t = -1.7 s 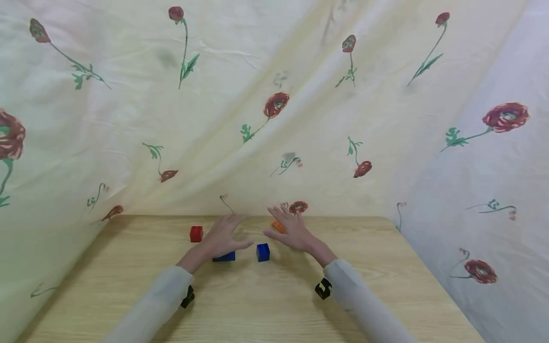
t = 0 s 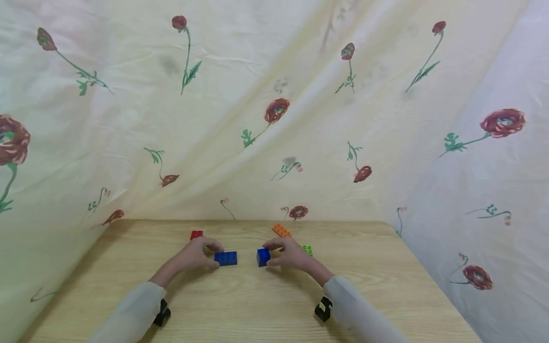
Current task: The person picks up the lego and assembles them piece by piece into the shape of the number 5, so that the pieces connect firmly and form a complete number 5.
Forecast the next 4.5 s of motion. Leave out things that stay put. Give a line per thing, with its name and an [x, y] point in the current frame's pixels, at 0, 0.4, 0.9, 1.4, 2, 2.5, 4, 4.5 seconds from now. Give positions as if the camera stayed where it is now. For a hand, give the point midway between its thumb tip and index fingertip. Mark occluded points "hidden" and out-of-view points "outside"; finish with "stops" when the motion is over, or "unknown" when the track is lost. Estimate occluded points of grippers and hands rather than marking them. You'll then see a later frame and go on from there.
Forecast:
long blue lego brick: [226, 258] [231, 257] [236, 256] stops
small square blue lego brick: [263, 257] [263, 257] [264, 256] [265, 247] [255, 240] [250, 239] [246, 244] [244, 245]
left hand: [230, 260] [235, 258] [241, 256] stops
right hand: [274, 255] [272, 254] [274, 253] [276, 246] [265, 237] [260, 237] [256, 243] [254, 244]

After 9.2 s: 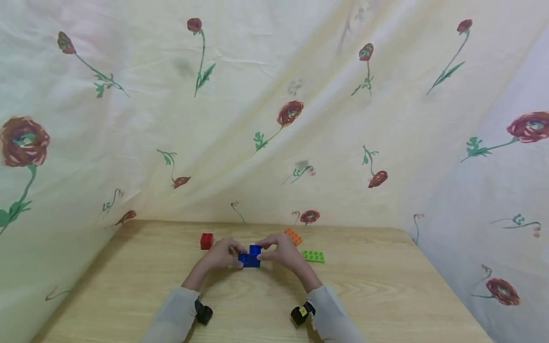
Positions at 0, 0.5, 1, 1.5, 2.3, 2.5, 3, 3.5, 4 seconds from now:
right hand: [264, 251] [265, 251] [264, 250] [265, 251] [265, 252] [265, 252] [265, 253] [268, 250] [299, 244]

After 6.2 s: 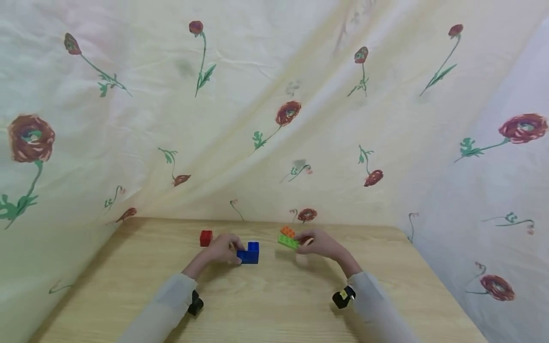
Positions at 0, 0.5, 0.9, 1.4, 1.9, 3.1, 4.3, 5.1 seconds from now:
lime green lego plate: [289, 242] [257, 236] [248, 239] [247, 241] stops
right hand: [303, 245] [271, 239] [263, 242] stops

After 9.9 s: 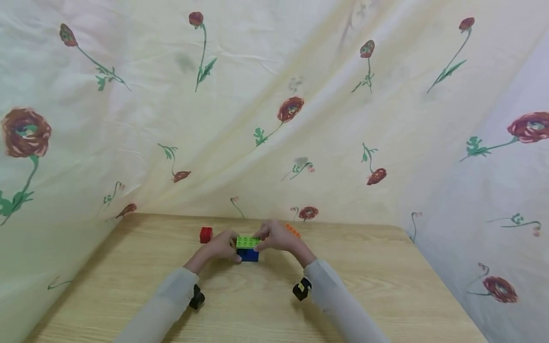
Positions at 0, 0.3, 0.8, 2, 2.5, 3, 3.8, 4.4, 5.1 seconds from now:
left hand: [250, 253] [251, 253] [251, 253] [250, 252] [242, 245] [218, 223] [211, 231] [213, 236] [214, 235]

